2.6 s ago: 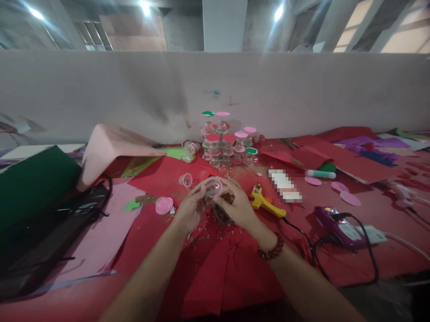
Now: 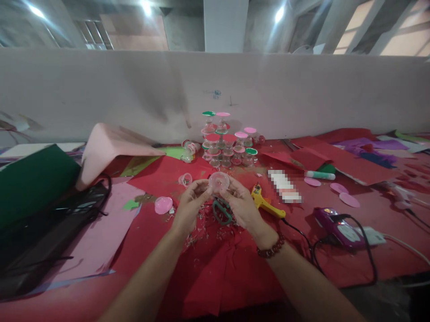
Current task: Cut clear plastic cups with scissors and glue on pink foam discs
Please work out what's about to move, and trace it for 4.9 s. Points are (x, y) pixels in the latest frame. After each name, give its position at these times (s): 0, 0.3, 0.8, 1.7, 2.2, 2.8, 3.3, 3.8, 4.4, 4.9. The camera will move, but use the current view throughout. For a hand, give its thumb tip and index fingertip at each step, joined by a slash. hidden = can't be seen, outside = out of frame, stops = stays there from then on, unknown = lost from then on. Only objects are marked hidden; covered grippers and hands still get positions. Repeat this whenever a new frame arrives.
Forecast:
clear plastic cup: (219, 183) (217, 186) (214, 189) (209, 190) (209, 190) (211, 189) (211, 189) (199, 183) (208, 186) (199, 184)
left hand: (213, 190)/(211, 182) (211, 189)/(209, 189) (213, 190)/(212, 179) (213, 194)/(208, 175) (212, 192)/(207, 178) (212, 192)/(207, 178) (213, 193)/(210, 179) (204, 186)/(197, 173) (206, 188)/(202, 183) (195, 181)/(194, 184)
right hand: (220, 189)/(219, 173) (217, 192)/(218, 175) (221, 197)/(219, 176) (219, 194)/(217, 195) (218, 194)/(217, 195) (222, 191)/(221, 194) (221, 192)/(220, 193) (219, 194)/(217, 197) (262, 209)/(258, 205) (269, 210)/(262, 200)

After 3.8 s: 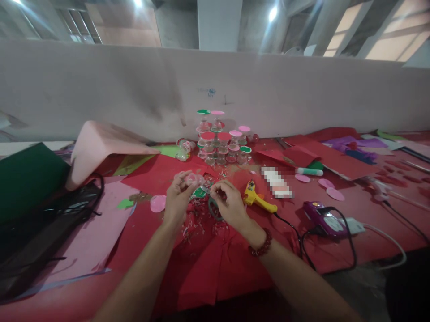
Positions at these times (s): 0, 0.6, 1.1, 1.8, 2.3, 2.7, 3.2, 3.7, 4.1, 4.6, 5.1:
clear plastic cup: (194, 181) (203, 184) (194, 182) (181, 179) (195, 182) (197, 181) (196, 180) (191, 182) stops
yellow hot glue gun: (256, 199) (254, 199) (251, 197) (237, 176) (233, 177) (239, 173) (231, 179) (228, 181) stops
left hand: (199, 183)/(192, 172) (201, 186)/(197, 181) (191, 178)/(189, 181) (190, 179)/(184, 173) (201, 186)/(197, 177) (193, 182)/(195, 174) (188, 180)/(193, 175) (187, 182)/(191, 178) (186, 182)/(190, 179) stops
right hand: (214, 191)/(212, 194) (255, 204)/(251, 201) (262, 205)/(255, 196) (231, 177)/(234, 179) (224, 181)/(225, 185) (230, 177)/(228, 183) (226, 183)/(222, 194) (224, 186)/(224, 199) (223, 186)/(224, 200) stops

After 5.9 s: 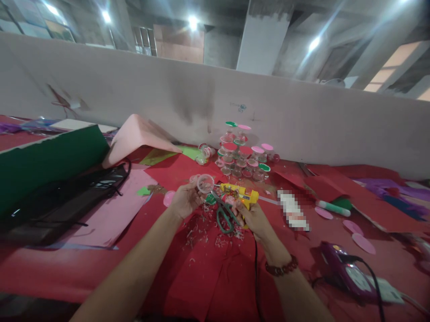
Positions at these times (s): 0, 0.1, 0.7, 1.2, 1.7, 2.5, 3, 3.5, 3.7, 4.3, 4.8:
left hand: (199, 183)/(204, 179) (198, 182)/(204, 178) (198, 182)/(203, 178) (199, 179)/(203, 178) (199, 179)/(202, 179) (206, 183)/(209, 185) (205, 185)/(206, 177) (204, 183)/(204, 177) (205, 185)/(205, 177) (207, 188)/(209, 178) (207, 188)/(207, 178)
right hand: (235, 199)/(236, 214) (235, 199)/(236, 214) (233, 200)/(235, 214) (231, 203)/(234, 217) (230, 205)/(233, 214) (230, 206)/(233, 216) (238, 200)/(235, 214) stops

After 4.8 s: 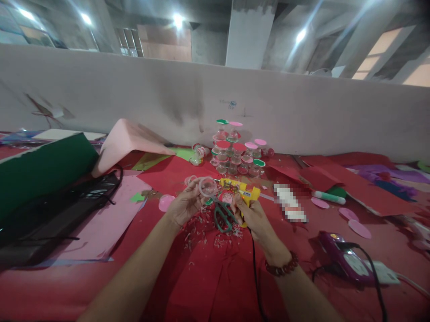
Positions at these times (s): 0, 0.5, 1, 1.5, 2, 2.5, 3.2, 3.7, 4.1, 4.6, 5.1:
left hand: (202, 189)/(201, 179) (202, 190)/(202, 180) (201, 190)/(200, 179) (200, 189)/(198, 179) (200, 188)/(198, 178) (199, 187)/(197, 177) (195, 182)/(197, 176) (200, 187)/(200, 177) stops

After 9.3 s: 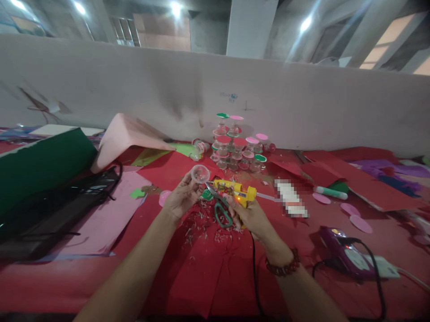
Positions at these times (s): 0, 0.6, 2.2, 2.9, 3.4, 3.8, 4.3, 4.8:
clear plastic cup: (200, 174) (200, 175) (195, 174) (197, 175) (198, 175) (199, 175) (205, 179) (215, 187)
yellow hot glue gun: (239, 191) (241, 191) (272, 219) stops
pink foam disc: (350, 209) (350, 209) (350, 209) (352, 208) (316, 189) (280, 171) (229, 183) (223, 187)
left hand: (197, 180)/(194, 168) (197, 181)/(196, 169) (188, 177)/(194, 173) (190, 178)/(194, 177) (191, 178)/(196, 175) (193, 179)/(199, 173) (199, 181)/(202, 174) (212, 190)/(214, 180)
right hand: (227, 197)/(232, 213) (229, 195)/(233, 211) (368, 211)/(366, 215) (345, 211)/(354, 215) unknown

